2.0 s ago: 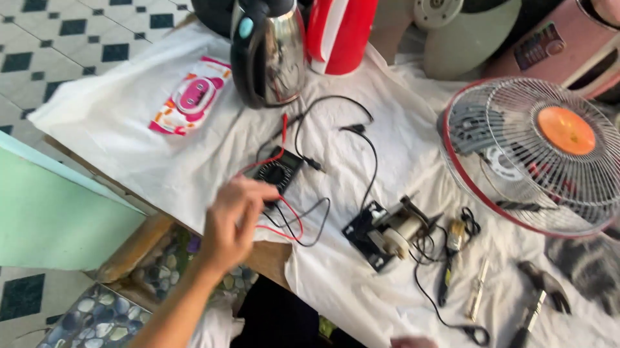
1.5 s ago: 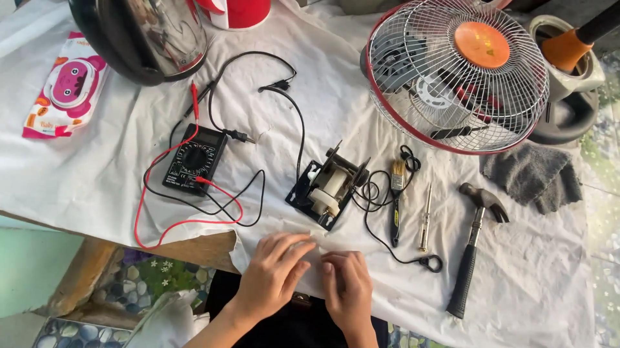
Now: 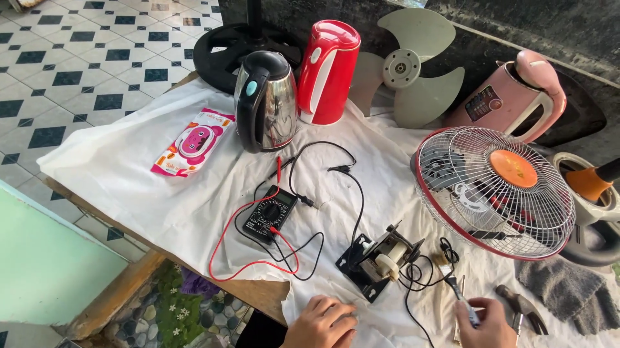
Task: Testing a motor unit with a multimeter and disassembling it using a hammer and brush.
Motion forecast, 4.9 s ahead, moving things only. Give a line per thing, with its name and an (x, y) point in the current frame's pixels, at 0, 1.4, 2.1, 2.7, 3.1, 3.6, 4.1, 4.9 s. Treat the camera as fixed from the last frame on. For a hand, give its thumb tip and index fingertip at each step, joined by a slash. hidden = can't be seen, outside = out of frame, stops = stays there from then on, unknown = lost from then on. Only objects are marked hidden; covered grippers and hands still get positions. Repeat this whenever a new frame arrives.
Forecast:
paintbrush with dark green handle: (455, 287) (429, 310) (437, 315) (436, 314) (438, 314) (452, 300) (450, 304) (446, 301)
right hand: (459, 304)/(471, 309) (467, 333)/(458, 326) (488, 344)/(478, 337) (486, 345)/(476, 337) outside/(480, 339) (486, 346)/(476, 334) (490, 346)/(481, 334) (497, 347)/(485, 335)

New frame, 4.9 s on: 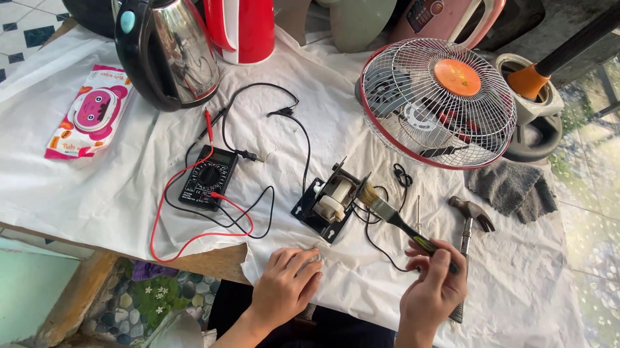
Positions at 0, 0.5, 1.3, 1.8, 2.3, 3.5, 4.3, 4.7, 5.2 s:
paintbrush with dark green handle: (404, 226) (403, 240) (386, 245) (392, 245) (403, 238) (400, 260) (389, 246) (402, 257) (383, 255)
left hand: (321, 274)/(319, 267) (319, 274)/(319, 266) (318, 274)/(318, 267) (319, 276)/(317, 268) (320, 274)/(319, 267) (312, 254)/(314, 243) (329, 223)/(325, 223) (326, 223)/(321, 222) (328, 223)/(322, 227)
right hand: (453, 256)/(443, 248) (449, 263)/(437, 254) (435, 256)/(423, 254) (441, 258)/(427, 254) (437, 257)/(426, 251) (457, 285)/(444, 275) (445, 273)/(429, 267) (449, 279)/(434, 271) (423, 266)/(410, 266)

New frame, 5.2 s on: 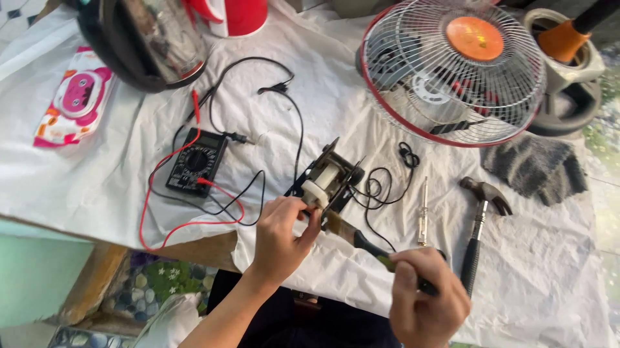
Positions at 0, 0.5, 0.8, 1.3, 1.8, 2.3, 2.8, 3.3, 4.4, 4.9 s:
paintbrush with dark green handle: (373, 249) (383, 237) (397, 245) (389, 223) (361, 217) (389, 212) (370, 177) (355, 183) (382, 175) (362, 180)
motor unit on black metal bracket: (326, 182) (326, 182) (326, 182) (345, 186) (320, 168) (321, 169) (324, 146) (332, 152) stops
left hand: (318, 212)/(311, 217) (325, 227)/(317, 221) (293, 234)/(290, 224) (374, 209)/(332, 139) (322, 157)/(291, 140) (321, 167)/(301, 144) (346, 128)/(320, 105) (355, 117)/(325, 106) stops
right hand: (418, 263)/(404, 261) (448, 280)/(431, 264) (456, 269)/(442, 260) (414, 232)/(405, 229) (380, 239)/(374, 233) (398, 215)/(391, 213) (396, 182)/(385, 184) (391, 190)/(381, 190) (411, 187)/(398, 181) (384, 188)/(375, 184)

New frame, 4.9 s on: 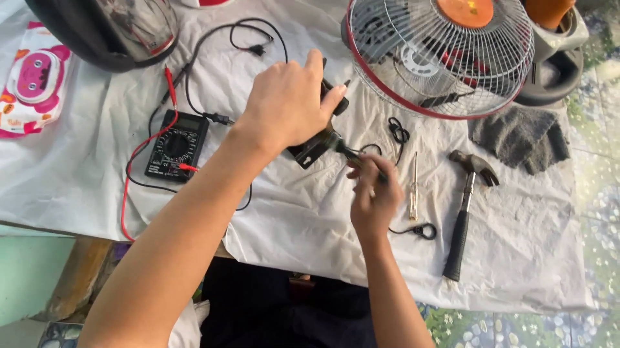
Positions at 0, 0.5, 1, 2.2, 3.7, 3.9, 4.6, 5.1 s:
left hand: (341, 86)/(309, 76) (337, 88)/(306, 80) (335, 89)/(304, 81) (339, 88)/(307, 76) (334, 87)/(295, 80) (324, 87)/(291, 77) (337, 87)/(308, 72) (334, 87)/(306, 77)
right hand: (374, 162)/(364, 158) (376, 161)/(364, 160) (385, 166)/(370, 161) (371, 172)/(359, 167) (359, 168)/(348, 165) (362, 179)/(352, 168) (368, 170)/(355, 165) (376, 172)/(362, 166)

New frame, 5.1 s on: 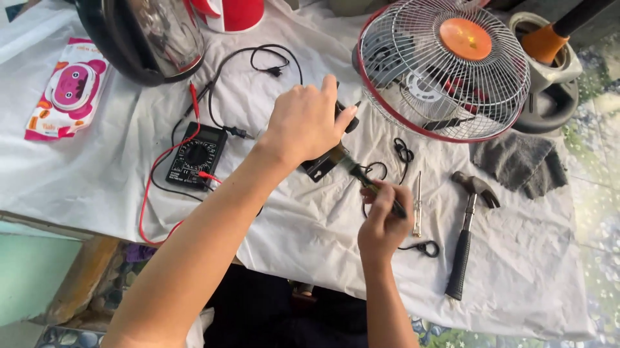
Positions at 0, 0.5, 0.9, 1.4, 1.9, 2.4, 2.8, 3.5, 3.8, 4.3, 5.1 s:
paintbrush with dark green handle: (360, 176) (344, 190) (328, 186) (322, 185) (324, 186) (319, 185) (319, 189) (346, 178) (336, 180) (333, 182) (329, 185)
right hand: (386, 187)/(372, 181) (358, 193)/(346, 191) (330, 199)/(324, 191) (331, 198)/(325, 190) (327, 199)/(319, 191) (325, 198)/(318, 191) (326, 206)/(319, 197) (350, 190)/(352, 181) (342, 198)/(345, 199) (350, 202)/(353, 205) (342, 208)/(344, 213)

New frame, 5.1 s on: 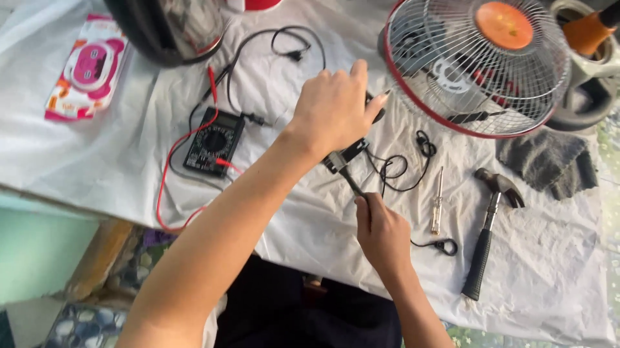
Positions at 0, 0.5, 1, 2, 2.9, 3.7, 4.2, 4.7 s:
paintbrush with dark green handle: (349, 179) (354, 179) (316, 204) (355, 181) (387, 190) (356, 230) (352, 200) (347, 165)
motor unit on black metal bracket: (350, 147) (346, 150) (342, 154) (304, 126) (339, 116) (327, 116) (326, 120) (346, 139)
left hand: (384, 99)/(354, 88) (385, 98)/(353, 84) (386, 99)/(358, 81) (388, 95)/(360, 76) (397, 101)/(397, 94) (392, 95)/(399, 90) (398, 82)/(399, 85) (394, 81)/(365, 74)
right hand: (362, 204)/(363, 208) (355, 204)/(356, 208) (337, 212)/(337, 219) (360, 201)/(358, 202) (396, 192)/(397, 193) (386, 215)/(377, 218) (374, 181)/(370, 172) (372, 179)/(367, 172)

